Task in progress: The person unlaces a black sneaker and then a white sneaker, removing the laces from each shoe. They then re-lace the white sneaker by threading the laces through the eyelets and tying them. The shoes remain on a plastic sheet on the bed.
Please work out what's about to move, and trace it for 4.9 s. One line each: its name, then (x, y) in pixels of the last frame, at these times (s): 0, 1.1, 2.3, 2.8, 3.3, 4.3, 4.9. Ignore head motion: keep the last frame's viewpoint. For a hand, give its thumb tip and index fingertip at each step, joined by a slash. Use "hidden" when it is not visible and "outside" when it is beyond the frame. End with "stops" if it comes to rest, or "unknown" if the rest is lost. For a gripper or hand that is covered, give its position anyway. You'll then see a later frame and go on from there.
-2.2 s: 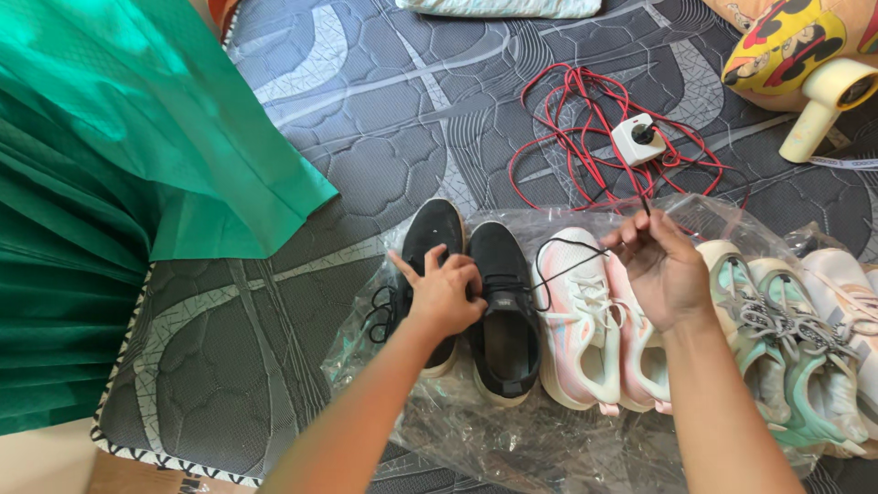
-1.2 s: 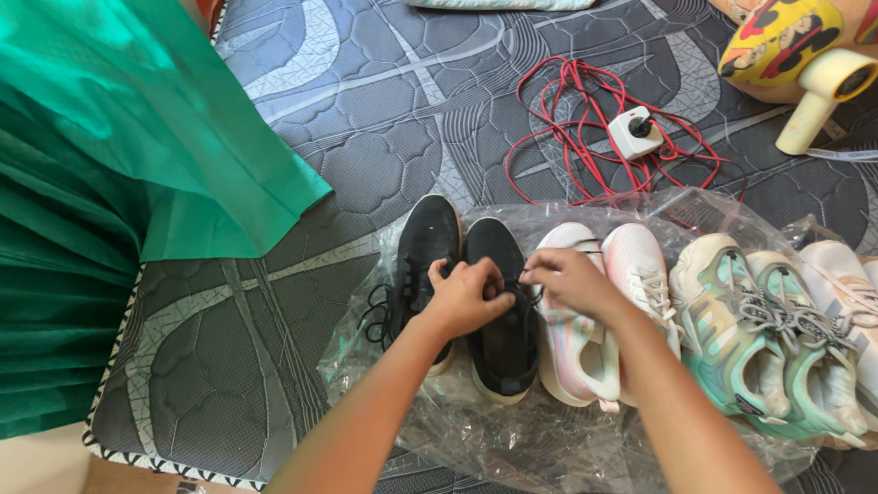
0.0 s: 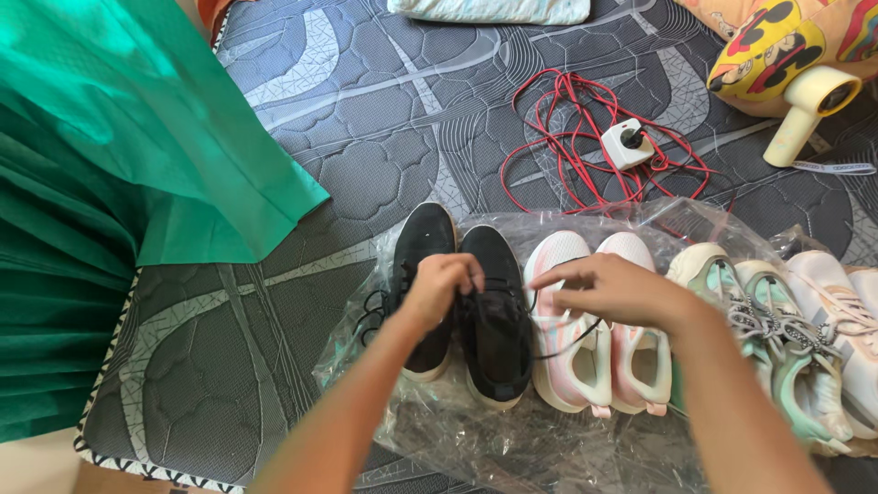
black shoelace: (532, 313) (508, 292) (530, 280) (552, 262) (540, 282) (524, 288) (497, 278)
left hand: (471, 274)/(478, 286) (482, 322)/(465, 285) (482, 321)/(466, 285) (481, 322)/(464, 289) (494, 280)/(493, 276) (481, 281)/(480, 290) (502, 222)/(506, 244)
right hand: (556, 306)/(535, 291) (511, 295)/(515, 290) (533, 234)/(524, 253) (583, 203)/(569, 201) (527, 287)/(529, 285) (507, 352)/(512, 326) (510, 351)/(516, 329)

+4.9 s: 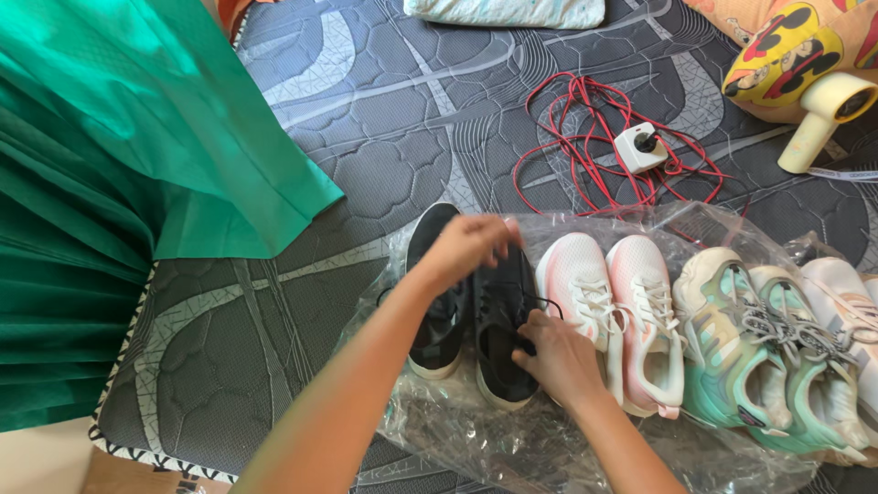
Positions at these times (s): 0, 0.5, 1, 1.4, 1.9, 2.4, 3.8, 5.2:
black sneaker: (505, 318) (508, 319) (505, 322) (503, 340) (500, 324) stops
black shoelace: (508, 281) (505, 256) (486, 274) (510, 284) (506, 281) (529, 297) (568, 288) (609, 271)
left hand: (514, 225)/(516, 247) (491, 219)/(507, 212) (482, 198)/(476, 165) (502, 254)/(457, 203) (505, 310)/(498, 277) (502, 315)/(495, 277) (501, 321)/(482, 278) (503, 321)/(484, 278)
right hand: (519, 355)/(525, 333) (518, 358)/(524, 335) (515, 357)/(524, 334) (514, 290)/(510, 266) (507, 287)/(505, 286) (533, 278)/(530, 289) (612, 240)/(604, 225) (745, 209)/(744, 186)

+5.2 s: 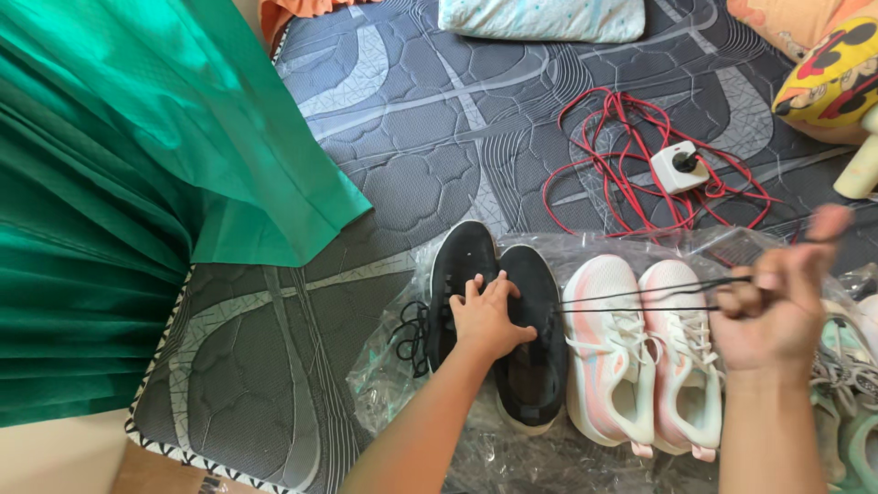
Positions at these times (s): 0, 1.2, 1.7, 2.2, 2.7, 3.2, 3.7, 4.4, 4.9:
black shoelace: (645, 298) (599, 236) (587, 172) (584, 141) (554, 170) (489, 299) (537, 267) hidden hidden
white and pink sneaker: (608, 351) (608, 351) (608, 351) (608, 351) (608, 351) (608, 351) (608, 351) (608, 351) (637, 331)
left hand: (529, 339)/(511, 293) (687, 143)/(678, 160) (727, 34)/(725, 24) outside (614, 255)/(606, 114) (498, 343)/(496, 345) (521, 284)/(520, 278) (804, 318)/(782, 288) (645, 382)/(611, 315)
right hand: (800, 244)/(799, 218) (782, 170)/(777, 160) (693, 149)/(624, 158) (576, 227)/(543, 208) (582, 200)/(554, 196) (507, 255)/(512, 257) (554, 268)/(554, 249) (677, 265)/(669, 264) (638, 368)/(645, 337)

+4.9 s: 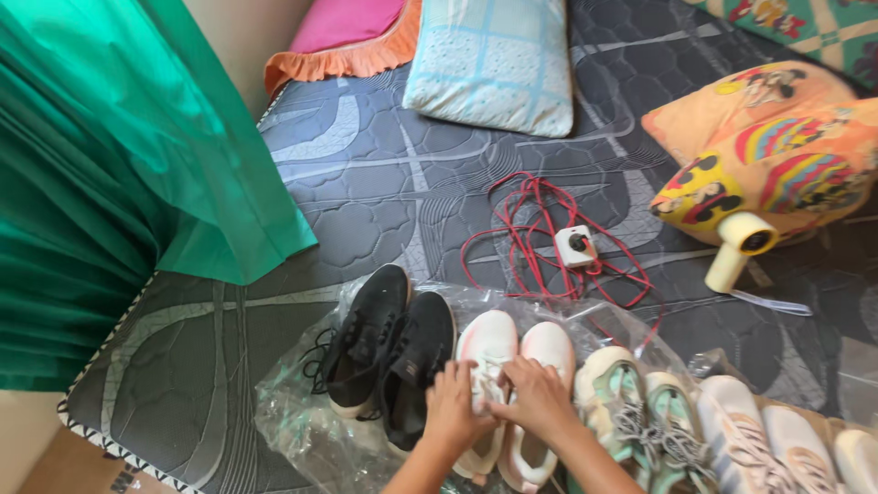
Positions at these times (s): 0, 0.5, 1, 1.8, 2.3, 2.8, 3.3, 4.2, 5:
white and pink sneaker: (486, 373) (476, 385) (480, 379) (487, 379) (493, 381) (500, 397) (503, 406) (490, 393) (489, 385)
white shoelace: (487, 377) (492, 373) (488, 369) (494, 373) (499, 382) (500, 393) (512, 401) (491, 385) (495, 380)
left hand: (493, 419)/(475, 359) (438, 391)/(428, 379) (479, 395)/(464, 389) (479, 401)/(473, 400) (485, 417)/(489, 406) (463, 380)/(467, 397) (477, 380)/(472, 397) (493, 422)/(479, 407) (482, 390)/(476, 387)
right hand: (491, 407)/(501, 382) (506, 401)/(509, 377) (503, 388)/(505, 375) (493, 408)/(493, 394) (502, 416)/(505, 400) (523, 422)/(533, 415) (532, 428)/(544, 423) (495, 403)/(509, 404) (503, 413)/(506, 404)

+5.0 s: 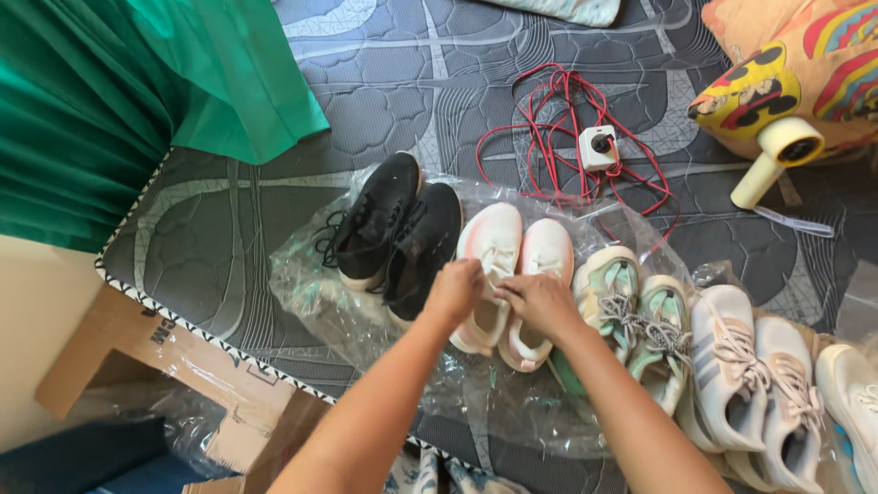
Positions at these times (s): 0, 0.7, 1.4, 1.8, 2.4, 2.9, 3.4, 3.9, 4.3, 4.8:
white and pink sneaker: (487, 272) (484, 273) (489, 275) (489, 279) (484, 288) (490, 280) (484, 288) (475, 277) (476, 274) (468, 279)
white shoelace: (494, 270) (496, 267) (507, 275) (505, 277) (496, 289) (505, 278) (497, 309) (497, 312) (494, 295) (488, 293)
left hand: (481, 279)/(476, 277) (479, 286)/(475, 281) (495, 279)/(489, 279) (484, 295)/(487, 288) (473, 295)/(473, 286) (484, 296)/(480, 289) (479, 297)/(477, 294) (486, 296)/(491, 288) (479, 293)/(488, 285) (468, 292)/(464, 288)
right hand: (497, 300)/(502, 293) (489, 292)/(503, 290) (512, 305)/(506, 296) (503, 319)/(516, 317) (505, 335)/(509, 331) (503, 310)/(504, 305) (531, 324)/(521, 333) (491, 325)/(503, 339) (490, 312)/(505, 299) (503, 310)/(512, 314)

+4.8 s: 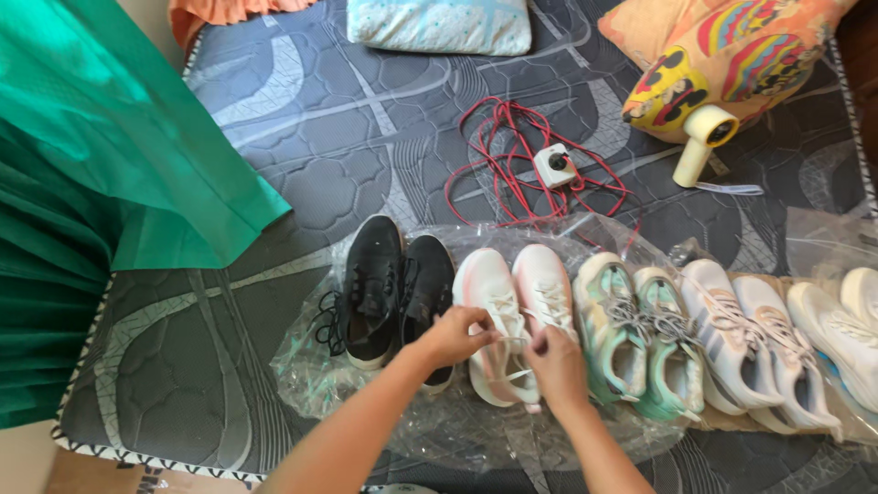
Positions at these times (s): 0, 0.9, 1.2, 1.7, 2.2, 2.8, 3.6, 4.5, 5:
white shoelace: (508, 329) (510, 325) (519, 333) (460, 293) (453, 309) (462, 313) (496, 325) (515, 336) (522, 342)
left hand: (496, 336)/(489, 333) (498, 332)/(499, 301) (521, 327)/(540, 320) (401, 259)/(409, 252) (522, 348)/(483, 319) (493, 336)/(485, 331) (486, 333)/(480, 330) (482, 328)/(476, 326) (481, 327)/(479, 324)
right hand: (531, 343)/(540, 344) (523, 340)/(532, 343) (525, 333)/(531, 339) (536, 332)/(540, 341) (534, 339)/(541, 330) (504, 336)/(503, 322) (531, 359)/(524, 347) (533, 346)/(541, 333) (555, 398)/(557, 383)

